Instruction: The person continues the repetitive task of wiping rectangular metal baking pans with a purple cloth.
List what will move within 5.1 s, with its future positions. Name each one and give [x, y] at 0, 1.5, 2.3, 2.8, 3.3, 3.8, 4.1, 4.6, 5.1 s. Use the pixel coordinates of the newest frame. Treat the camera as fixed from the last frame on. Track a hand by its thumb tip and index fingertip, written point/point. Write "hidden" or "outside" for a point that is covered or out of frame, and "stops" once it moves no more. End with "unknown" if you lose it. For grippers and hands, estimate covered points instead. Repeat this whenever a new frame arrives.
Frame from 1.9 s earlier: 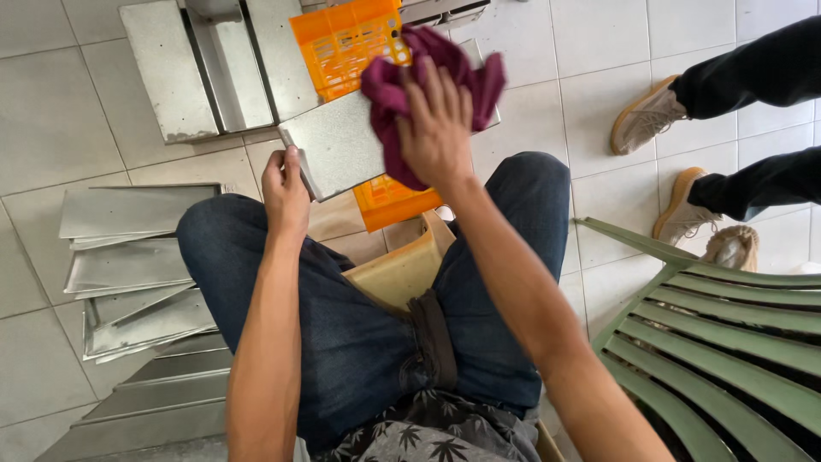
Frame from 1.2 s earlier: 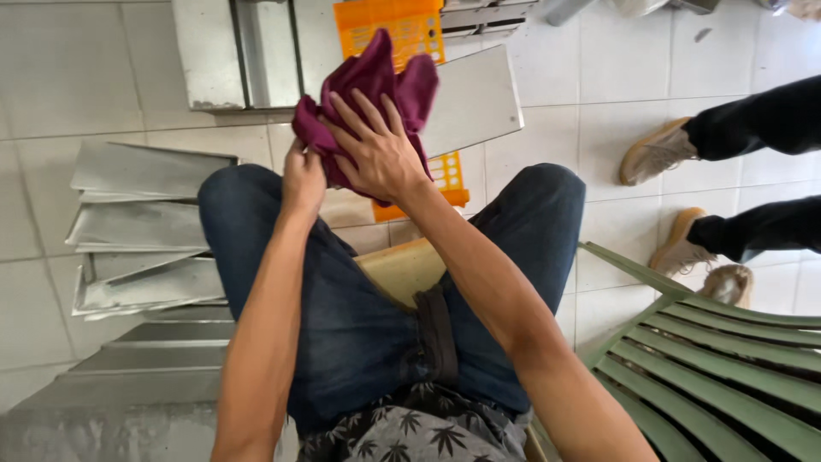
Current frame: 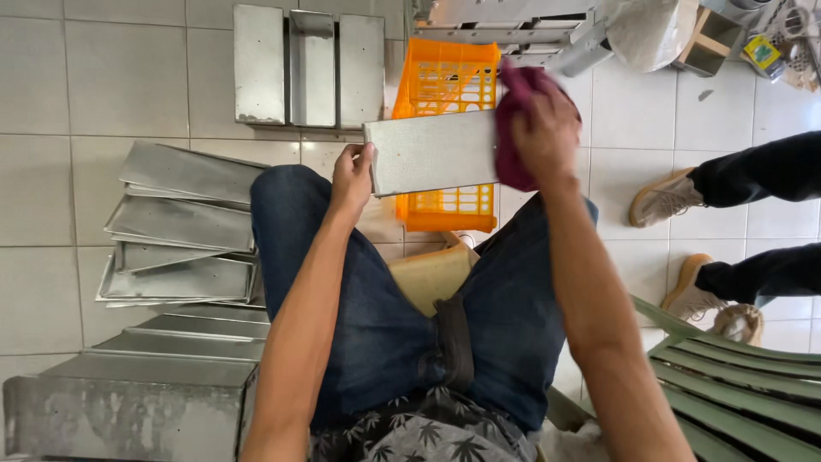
purple cloth: [529, 126] [626, 130] [491, 143] [479, 140] [515, 127] [425, 147] [478, 127] [431, 148] [514, 131]
flat metal pan lid: [455, 149] [450, 171] [450, 181] [448, 178] [455, 182] [469, 172] [445, 173] [473, 179] [449, 175]
left hand: [373, 146]/[374, 152] [364, 157]/[367, 149] [368, 151]/[366, 149] [369, 157]/[382, 162] [367, 158]/[367, 176] [358, 155]/[392, 152] [345, 145]/[374, 159] [362, 151]/[392, 137] [366, 148]/[365, 171]
right hand: [520, 113]/[525, 97] [679, 129]/[652, 117] [450, 171]/[473, 127] [461, 181]/[465, 144] [512, 133]/[506, 139] [382, 170]/[393, 152] [449, 142]/[461, 135] [387, 169]/[393, 151] [525, 124]/[533, 121]

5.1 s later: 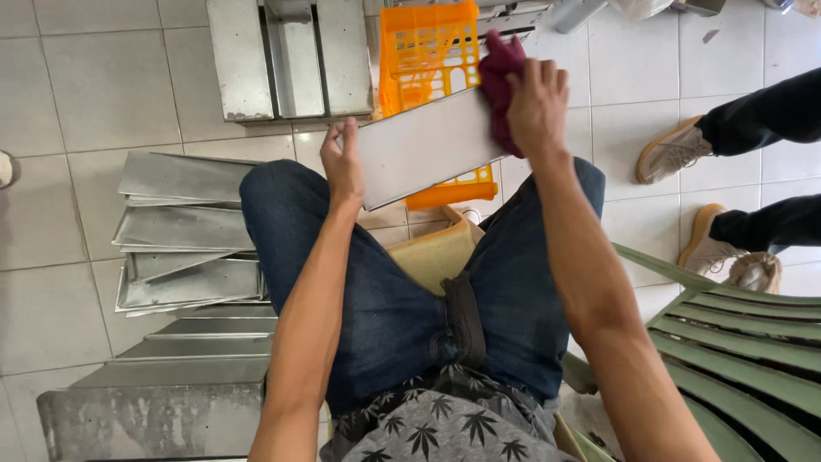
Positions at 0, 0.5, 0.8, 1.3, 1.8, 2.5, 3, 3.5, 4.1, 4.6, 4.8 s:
purple cloth: [503, 90] [495, 93] [506, 92] [568, 103] [546, 70] [457, 125] [450, 130] [495, 89] [588, 68] [474, 91] [440, 119]
flat metal pan lid: [439, 145] [431, 145] [426, 145] [435, 94] [438, 93] [439, 70] [418, 69] [431, 98] [371, 95] [395, 124] [390, 124]
left hand: [349, 126]/[352, 150] [340, 134]/[338, 164] [336, 127]/[339, 144] [321, 133]/[334, 150] [314, 139]/[330, 151] [341, 129]/[352, 119] [331, 145]/[341, 140] [375, 134]/[397, 126] [324, 130]/[333, 137] [367, 152]/[367, 157] [348, 142]/[346, 154]
right hand: [513, 81]/[522, 76] [514, 83]/[516, 83] [533, 87]/[526, 100] [624, 107]/[598, 107] [585, 80]/[561, 54] [459, 112]/[472, 118] [432, 144]/[443, 131] [487, 105]/[511, 125] [638, 73]/[611, 51] [481, 134]/[485, 120] [430, 160]/[428, 130]

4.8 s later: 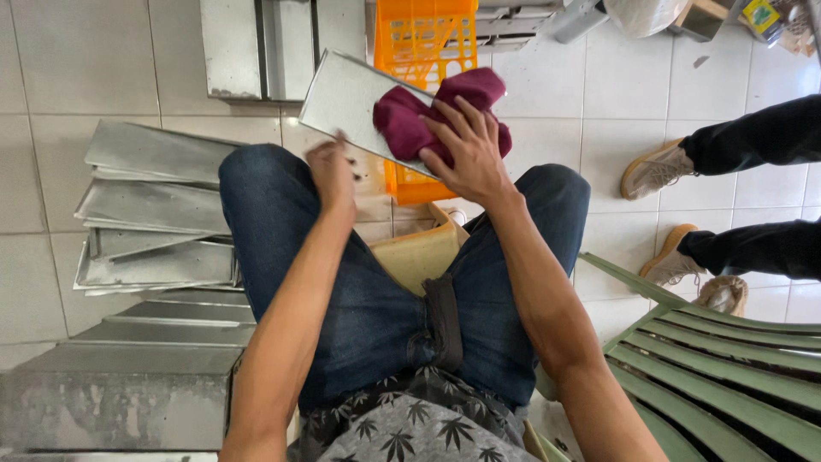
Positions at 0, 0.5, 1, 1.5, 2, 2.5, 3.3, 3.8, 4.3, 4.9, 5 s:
purple cloth: [436, 118] [439, 121] [396, 130] [495, 135] [420, 124] [608, 117] [442, 117] [425, 97] [510, 130] [516, 104] [524, 101]
flat metal pan lid: [385, 118] [411, 134] [422, 141] [418, 136] [409, 130] [420, 76] [425, 146] [430, 155] [441, 135] [425, 145] [399, 119]
left hand: [340, 133]/[336, 145] [331, 104]/[337, 109] [331, 112]/[342, 117] [326, 105]/[340, 115] [319, 103]/[325, 105] [311, 115]/[305, 110] [407, 220]/[426, 214] [394, 222]/[419, 215] [417, 245]/[419, 207] [396, 177]/[389, 166] [379, 163]/[373, 152]
right hand: [422, 160]/[423, 128] [430, 155]/[421, 130] [391, 178]/[375, 166] [502, 164]/[489, 141] [415, 163]/[398, 152] [636, 124]/[652, 100] [412, 167]/[409, 141] [397, 140]/[404, 108] [474, 134]/[511, 119] [501, 127]/[536, 98] [516, 116]/[549, 94]

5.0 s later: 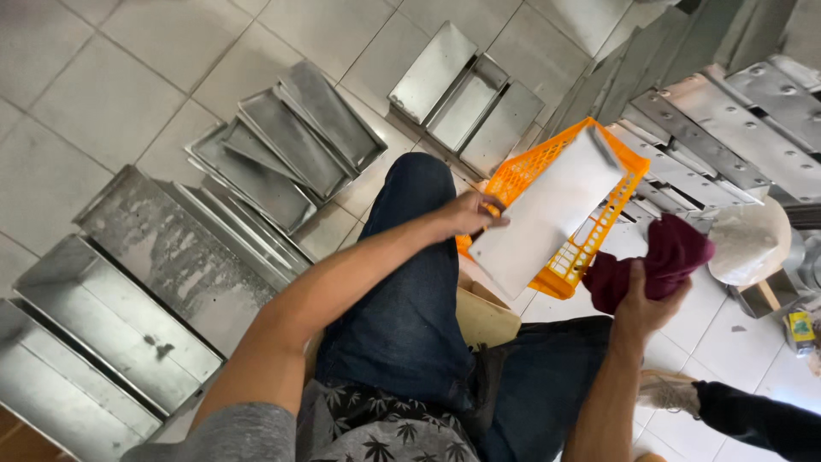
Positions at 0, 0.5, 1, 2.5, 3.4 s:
purple cloth: [652, 263] [580, 206] [584, 221] [583, 248] [575, 246]
flat metal pan lid: [545, 212] [322, 53] [259, 135] [296, 138] [296, 138]
left hand: [514, 230]/[511, 220] [331, 93]/[320, 96] [287, 159]/[278, 164] [419, 117]/[417, 122] [415, 120]/[420, 130]
right hand: [640, 270]/[673, 271] [560, 226]/[589, 216] [565, 244]/[593, 232] [559, 266]/[589, 257] [562, 254]/[572, 252]

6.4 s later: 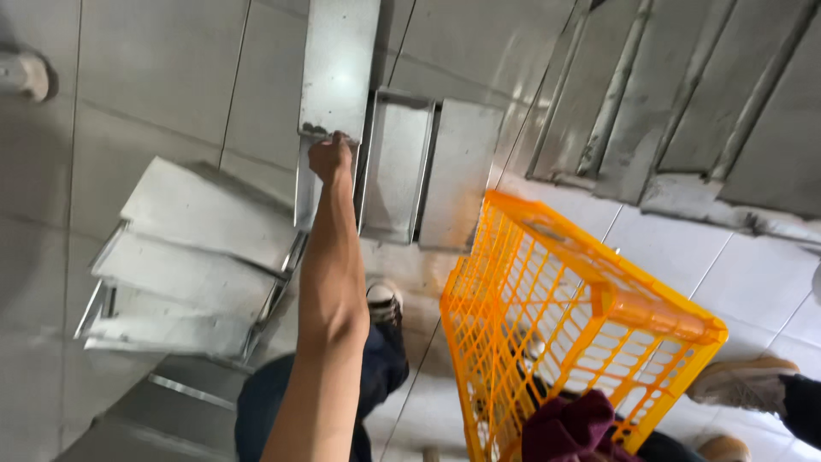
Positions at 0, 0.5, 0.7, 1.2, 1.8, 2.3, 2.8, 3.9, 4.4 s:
purple cloth: hidden hidden hidden [552, 410] outside outside [547, 389] [650, 457] [525, 442]
flat metal pan lid with dark stain: [339, 64] [337, 72] [340, 61] [343, 22] [488, 254] [546, 388] [568, 369] [531, 378] [546, 388]
left hand: [341, 138]/[344, 155] [343, 73]/[345, 99] [351, 65]/[354, 75] [323, 36]/[313, 89] [366, 346]/[366, 339] [456, 398]/[438, 373] [435, 382]/[439, 364] [430, 377]/[427, 366] [431, 381]/[426, 365]

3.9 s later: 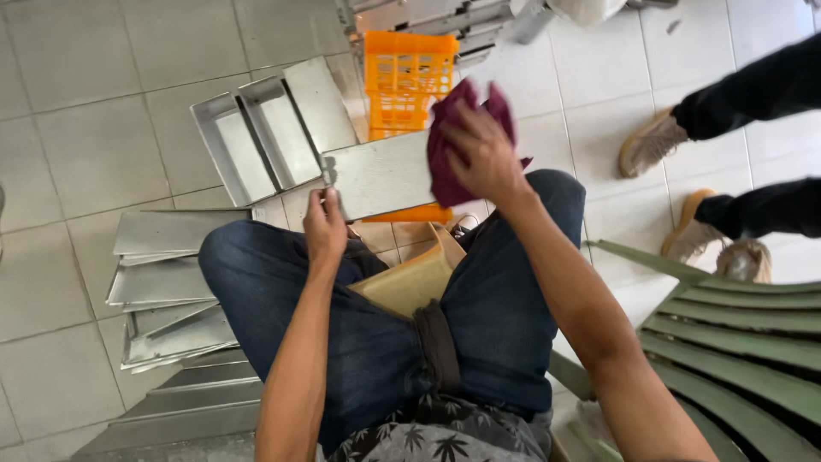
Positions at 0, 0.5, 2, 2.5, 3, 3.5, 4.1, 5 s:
purple cloth: [470, 141] [384, 176] [426, 167] [426, 167] [426, 167] [427, 159] [480, 133] [388, 172]
flat metal pan lid with dark stain: [408, 173] [425, 175] [405, 166] [397, 162] [402, 164] [405, 165] [406, 165] [420, 165]
right hand: [446, 156]/[439, 130] [355, 204]/[337, 174] [474, 432]/[463, 451] unknown

